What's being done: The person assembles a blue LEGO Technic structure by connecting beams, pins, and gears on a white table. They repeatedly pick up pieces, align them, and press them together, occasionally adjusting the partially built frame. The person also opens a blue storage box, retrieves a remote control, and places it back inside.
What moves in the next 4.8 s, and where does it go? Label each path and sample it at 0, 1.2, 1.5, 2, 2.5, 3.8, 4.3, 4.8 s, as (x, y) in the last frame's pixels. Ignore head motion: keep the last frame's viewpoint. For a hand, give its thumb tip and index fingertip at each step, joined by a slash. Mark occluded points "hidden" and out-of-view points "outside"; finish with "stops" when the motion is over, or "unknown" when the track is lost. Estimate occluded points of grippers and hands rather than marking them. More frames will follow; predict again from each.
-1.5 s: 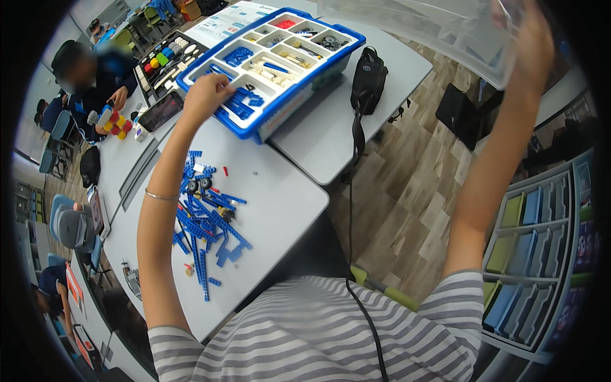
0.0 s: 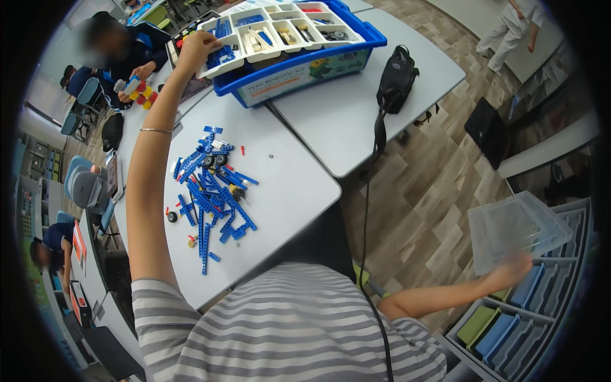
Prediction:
white compartment tray of parts: (282, 32) (134, 108) (122, 166) (142, 168) (141, 165) (184, 291) (176, 284) (167, 258)
clear plastic lid: (516, 232) (510, 191) (490, 178) (495, 173) (485, 157) (471, 133) (480, 148) (488, 161)
left hand: (220, 43)/(215, 40) (95, 164)/(94, 162) (102, 209)/(100, 207) (123, 201)/(122, 199) (123, 199)/(122, 196) (175, 338)/(172, 335) (167, 325)/(164, 323) (155, 299)/(152, 295)
right hand: (527, 259)/(526, 251) (527, 252)/(521, 242) (518, 232)/(509, 222) (525, 239)/(521, 223) (522, 222)/(517, 207) (523, 166)/(512, 153) (530, 184)/(521, 169) (533, 204)/(526, 189)

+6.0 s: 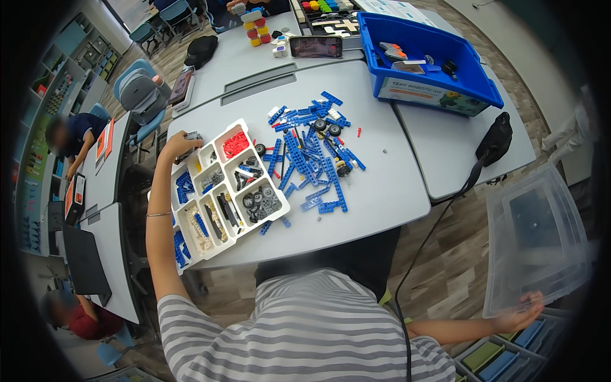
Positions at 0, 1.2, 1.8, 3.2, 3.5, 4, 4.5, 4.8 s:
white compartment tray of parts: (221, 194) (221, 194) (221, 194) (188, 173) (198, 154) (204, 144) stops
clear plastic lid: (535, 239) (527, 310) (530, 277) (510, 250) (529, 250) (526, 222) (391, 175) (366, 135)
gray motor with black cable: (192, 139) (354, 72) (349, 73) stops
left hand: (201, 143)/(186, 134) (356, 85)/(351, 66) (162, 181)/(147, 174) (147, 206)/(153, 212) (154, 187)/(160, 192) (148, 172)/(145, 174) (258, 156)/(279, 159) (248, 146)/(257, 147)
right hand: (538, 309)/(534, 297) (524, 347)/(521, 338) (535, 308)/(531, 297) (533, 264)/(525, 257) (539, 287)/(532, 279) (539, 323)/(535, 315) (487, 216)/(474, 224) (480, 161)/(462, 181)

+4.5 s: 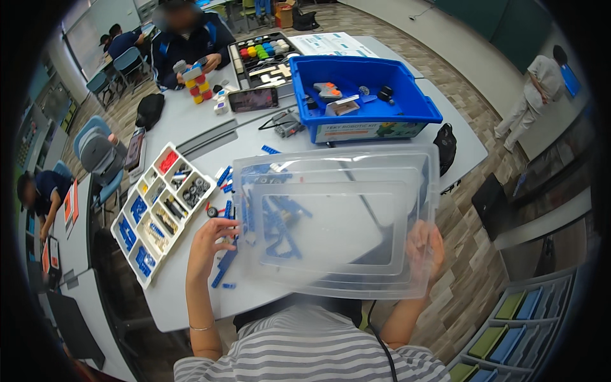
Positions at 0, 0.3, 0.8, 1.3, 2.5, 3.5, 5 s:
clear plastic lid: (334, 220) (304, 192) (211, 163) (206, 192) hidden (199, 190) (193, 196)
small white cardboard box: (343, 106) (343, 106) (343, 106) (354, 104) (372, 108) stops
left hand: (211, 221)/(231, 220) (201, 211)/(210, 209) (145, 234)/(143, 227) (142, 239)/(150, 232) unknown
right hand: (439, 233)/(427, 243) (417, 190)/(403, 211) (356, 112)/(351, 95) (361, 118)/(355, 100) (343, 114)/(340, 87) (338, 95)/(331, 84) (344, 114)/(335, 86)

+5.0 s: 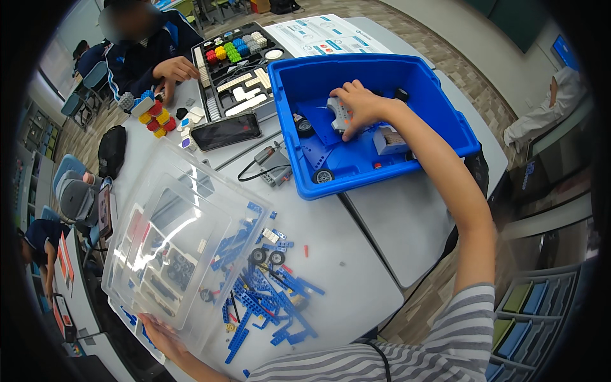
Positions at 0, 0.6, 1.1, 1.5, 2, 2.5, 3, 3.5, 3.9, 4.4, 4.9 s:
clear plastic lid: (181, 244) (184, 247) (188, 240) (184, 244) (191, 252) stops
gray remote control with orange buttons: (339, 115) (347, 192) (342, 372) outside (311, 351) (310, 347) (322, 337) (321, 328) (316, 323) stops
left hand: (141, 318)/(142, 312) (145, 310)/(149, 305) (164, 314)/(150, 309) (180, 328)/(163, 315) (306, 370)/(288, 328) (294, 355)/(284, 318) (311, 348)/(301, 313) (311, 338)/(300, 301) (308, 335)/(295, 299) stops
right hand: (351, 137)/(334, 94) (313, 237)/(356, 133) outside/(323, 305) (428, 352)/(301, 378) (320, 347)/(320, 307) (331, 347)/(326, 311) (343, 337)/(340, 302) (342, 326)/(339, 293) (330, 325)/(335, 289) (320, 326)/(328, 290) (320, 324)/(330, 287)

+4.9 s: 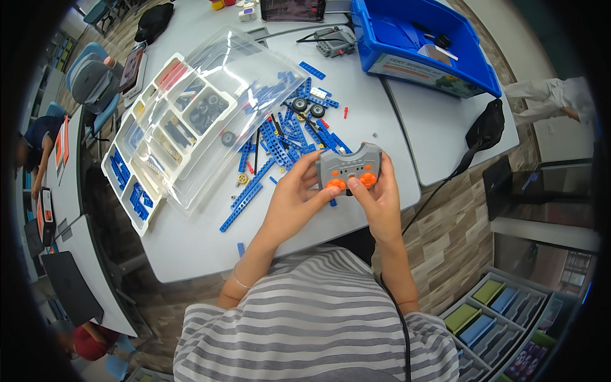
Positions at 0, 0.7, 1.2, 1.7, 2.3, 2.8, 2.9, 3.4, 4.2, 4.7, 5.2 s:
small white cardboard box: (437, 53) (437, 53) (437, 53) (436, 51) (450, 24) (443, 53) (442, 56) stops
gray remote control with orange buttons: (349, 170) (440, 16) (397, 23) stops
left hand: (338, 191)/(327, 153) (327, 183)/(329, 172) (321, 174)/(324, 176) (320, 177)/(322, 179) (319, 177)/(322, 180) (318, 178)/(322, 180) (317, 179)/(322, 181) (319, 182)/(322, 184) stops
right hand: (350, 180)/(366, 146) (437, 23)/(445, 14) (400, 31)/(405, 24) (437, 53)/(434, 55) (457, 31)/(453, 29) (444, 53)/(441, 55) (442, 54)/(438, 58) (434, 62)/(423, 60) (434, 37)/(432, 36) (437, 41)/(442, 40) (430, 47)/(435, 42)

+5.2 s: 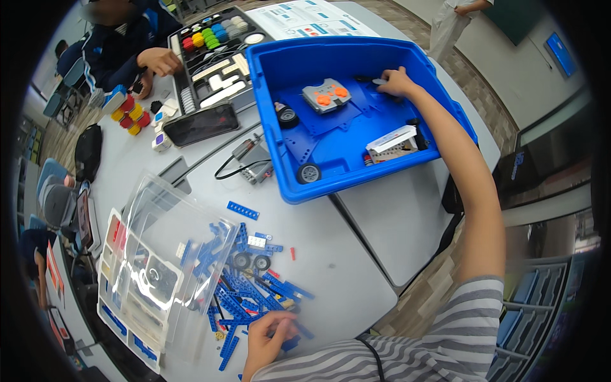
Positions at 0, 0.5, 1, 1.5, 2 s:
left hand: (286, 321)/(292, 318) (287, 320)/(293, 317) (299, 316)/(304, 311) (237, 348)/(240, 338) (177, 346)/(184, 344)
right hand: (377, 91)/(381, 80) (380, 82)/(382, 79) (392, 92)/(396, 89) (401, 89)/(404, 87) (405, 98)/(406, 100)

